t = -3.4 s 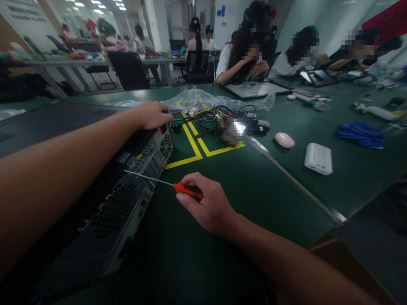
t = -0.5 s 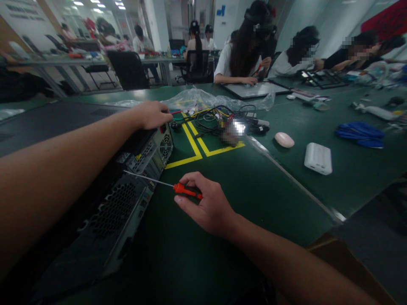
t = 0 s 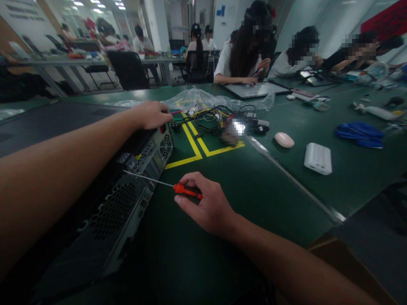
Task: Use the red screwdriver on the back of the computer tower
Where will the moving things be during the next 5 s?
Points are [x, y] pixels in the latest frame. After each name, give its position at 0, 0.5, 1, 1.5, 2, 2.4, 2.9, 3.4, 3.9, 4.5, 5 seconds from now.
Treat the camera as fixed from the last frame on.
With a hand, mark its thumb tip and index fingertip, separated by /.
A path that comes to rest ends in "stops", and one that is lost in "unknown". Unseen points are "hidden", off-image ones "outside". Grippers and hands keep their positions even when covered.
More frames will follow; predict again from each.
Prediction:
right hand: [175, 198]/[178, 188] [175, 195]/[177, 189] [173, 196]/[176, 190] [175, 196]/[179, 190] [175, 195]/[178, 191] [176, 190]/[176, 190] [177, 194]/[179, 188] [175, 194]/[177, 189] [177, 193]/[179, 188] [177, 188]/[176, 188] [176, 195]/[180, 187]

